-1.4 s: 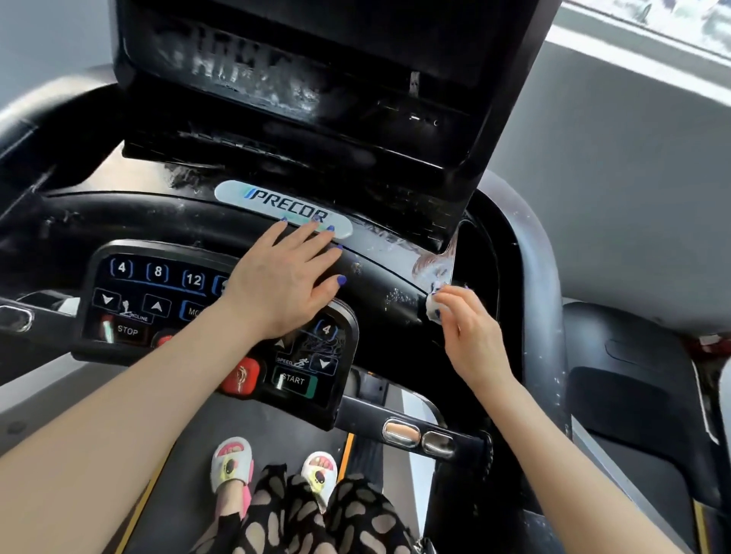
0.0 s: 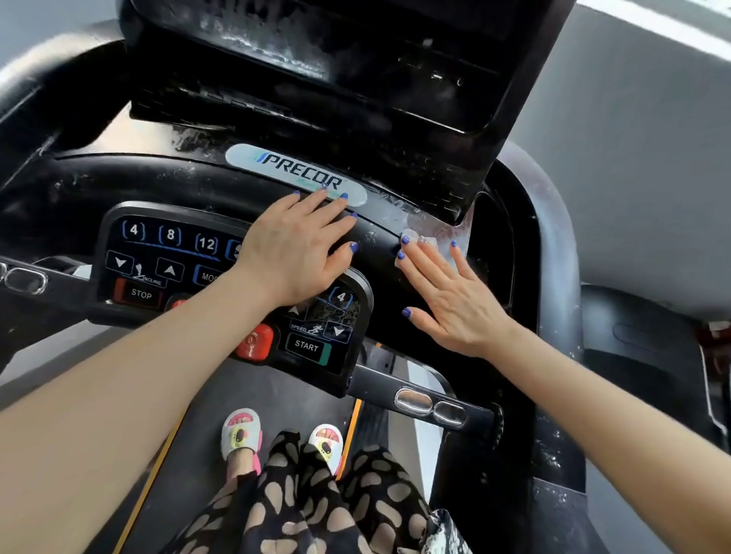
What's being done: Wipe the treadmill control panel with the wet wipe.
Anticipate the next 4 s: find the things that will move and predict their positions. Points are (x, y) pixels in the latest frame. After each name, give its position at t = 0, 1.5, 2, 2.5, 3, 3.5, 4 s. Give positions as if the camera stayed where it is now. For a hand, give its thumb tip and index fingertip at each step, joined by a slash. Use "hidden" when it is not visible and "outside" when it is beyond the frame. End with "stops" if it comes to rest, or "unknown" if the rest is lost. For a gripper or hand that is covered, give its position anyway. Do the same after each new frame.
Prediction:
white wet wipe: (418, 243) (404, 319) (420, 321) (392, 250) (398, 238) (409, 200) (386, 204)
left hand: (347, 244)/(343, 219) (347, 239)/(343, 216) (346, 240)/(343, 219) (347, 246)/(342, 226) (294, 212)/(306, 180) (295, 218)/(298, 193) (289, 214)/(296, 194)
right hand: (407, 307)/(401, 254) (446, 339)/(406, 330) (456, 342)/(421, 331) (399, 300)/(378, 258) (421, 247)/(401, 224) (389, 226)/(396, 203) (378, 255)/(368, 218)

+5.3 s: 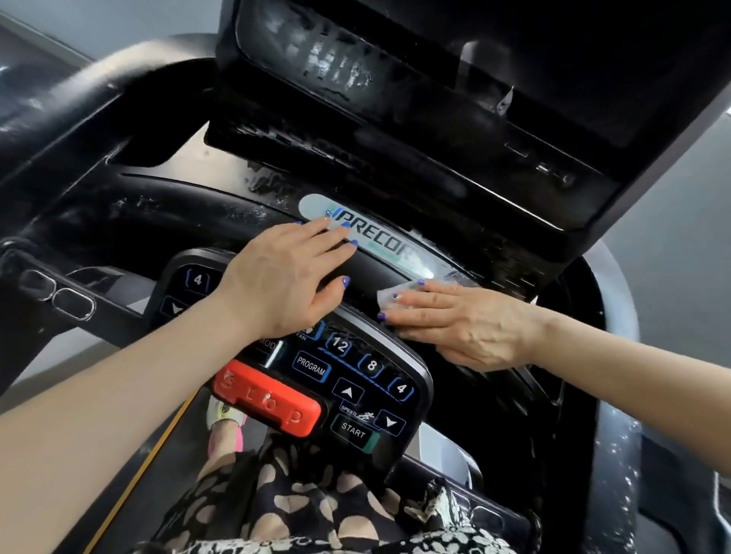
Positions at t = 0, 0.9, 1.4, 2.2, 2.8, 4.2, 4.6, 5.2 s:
white wet wipe: (395, 297) (410, 264) (398, 265) (347, 256) (369, 241) (346, 243) (345, 235) (302, 199)
left hand: (338, 275)/(343, 242) (340, 276)/(343, 240) (297, 250)/(295, 214) (297, 252)/(293, 217) (284, 242)/(294, 200) (250, 233)/(262, 195) (209, 205)/(228, 174) (196, 217)/(209, 172)
right hand: (435, 341)/(394, 322) (422, 290)/(406, 251) (414, 288)/(397, 265) (388, 300)/(349, 282) (379, 267)/(363, 228) (375, 278)/(333, 250) (365, 252)/(341, 212) (309, 214)/(297, 191)

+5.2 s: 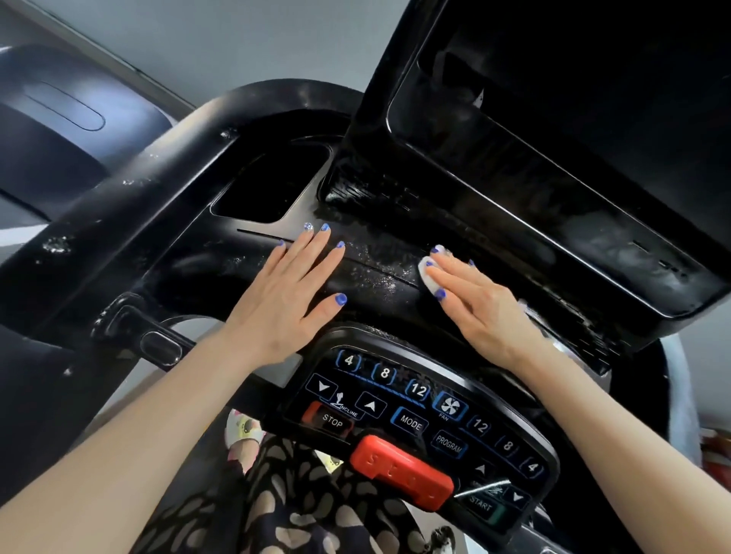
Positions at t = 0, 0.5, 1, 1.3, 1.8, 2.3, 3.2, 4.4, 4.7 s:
white wet wipe: (429, 273) (432, 281) (411, 291) (425, 292) (394, 290) (359, 272) (356, 267) (329, 263) (309, 227)
left hand: (341, 293)/(340, 241) (335, 297)/(335, 243) (331, 301)/(335, 244) (330, 301)/(334, 244) (317, 301)/(317, 245) (309, 299)/(310, 246) (278, 301)/(274, 246) (279, 304)/(276, 251) (252, 286)/(262, 236)
right hand: (439, 290)/(422, 262) (452, 325)/(425, 291) (437, 313)/(404, 296) (431, 315)/(418, 309) (406, 300)/(390, 300) (376, 282)/(351, 259) (383, 284)/(345, 263) (351, 272)/(319, 260) (325, 234)/(309, 225)

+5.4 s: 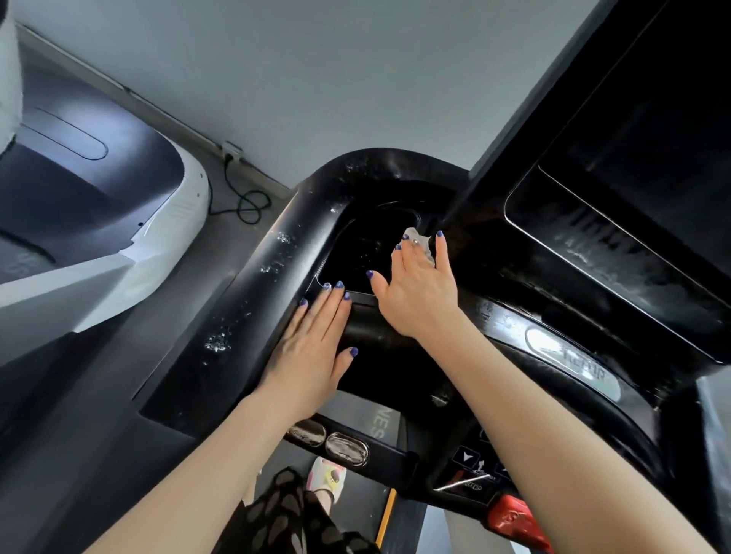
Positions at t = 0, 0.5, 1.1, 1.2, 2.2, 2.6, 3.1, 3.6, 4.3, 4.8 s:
white wet wipe: (418, 242) (403, 227) (387, 211) (391, 211) (397, 285) (387, 312) (335, 311) (308, 331) (293, 367) (303, 368)
left hand: (352, 343)/(342, 293) (350, 347)/(341, 295) (340, 358)/(338, 308) (340, 358)/(337, 307) (324, 381)/(324, 336) (283, 401)/(268, 345) (253, 436)/(224, 378) (252, 451)/(211, 397) (260, 443)/(216, 401) (268, 443)/(217, 401)
right hand: (372, 269)/(402, 250) (390, 235)/(415, 200) (378, 247)/(391, 210) (384, 247)/(398, 213) (404, 293)/(400, 280) (405, 338)/(377, 306) (360, 361)/(328, 319) (362, 348)/(311, 337) (340, 379)/(313, 368) (352, 377)/(335, 366)

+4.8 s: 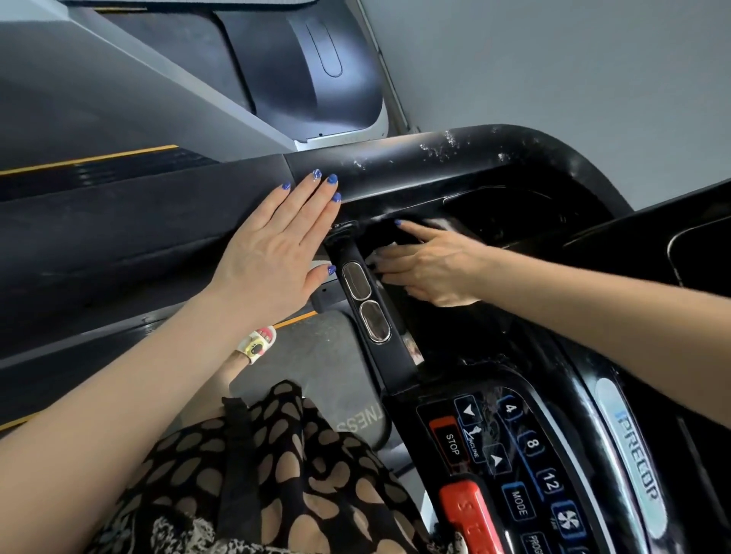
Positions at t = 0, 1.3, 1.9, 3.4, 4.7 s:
white wet wipe: (380, 256) (419, 299) (451, 314) (510, 298) hidden
left hand: (333, 255)/(333, 187) (335, 260)/(329, 189) (357, 301)/(371, 259) (318, 306)/(361, 267) (285, 258)/(322, 205)
right hand: (413, 289)/(401, 282) (447, 329)/(422, 318) (467, 325)/(449, 324) (525, 313)/(507, 297) (321, 299)/(353, 252)

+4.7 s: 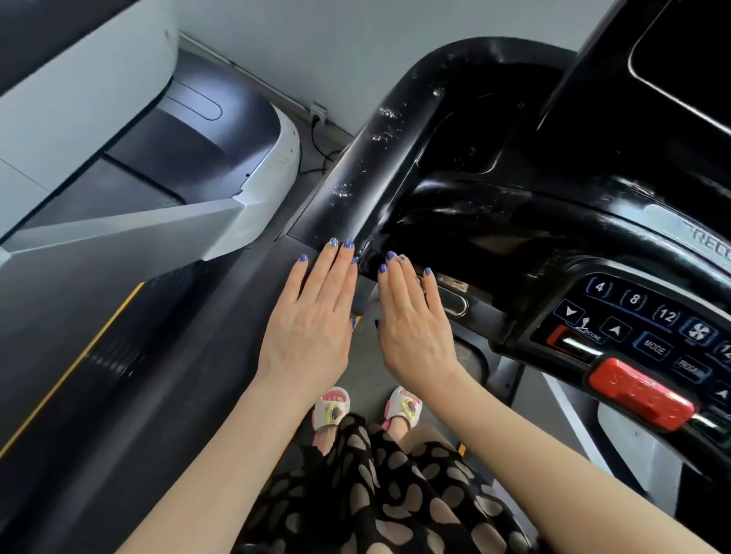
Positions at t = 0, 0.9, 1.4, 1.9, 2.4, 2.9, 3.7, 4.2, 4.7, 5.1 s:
white wet wipe: hidden (418, 276) (443, 309) (558, 316) (533, 327) (554, 316) (594, 271) (595, 289) (591, 288) (593, 298)
left hand: (350, 309)/(346, 249) (349, 307)/(346, 249) (369, 320)/(396, 266) (418, 338)/(465, 287) (422, 339)/(471, 288) (430, 343)/(478, 293) (434, 345)/(489, 297) (448, 343)/(517, 308) (470, 343)/(532, 308) (511, 332)/(560, 299)
right hand: (390, 315)/(388, 262) (410, 332)/(410, 277) (463, 322)/(455, 285) (584, 328)/(559, 313) (491, 369)/(524, 323) (504, 353)/(552, 314) (579, 287)/(613, 242) (577, 314)/(610, 270) (565, 310)/(603, 269) (611, 312)/(605, 280)

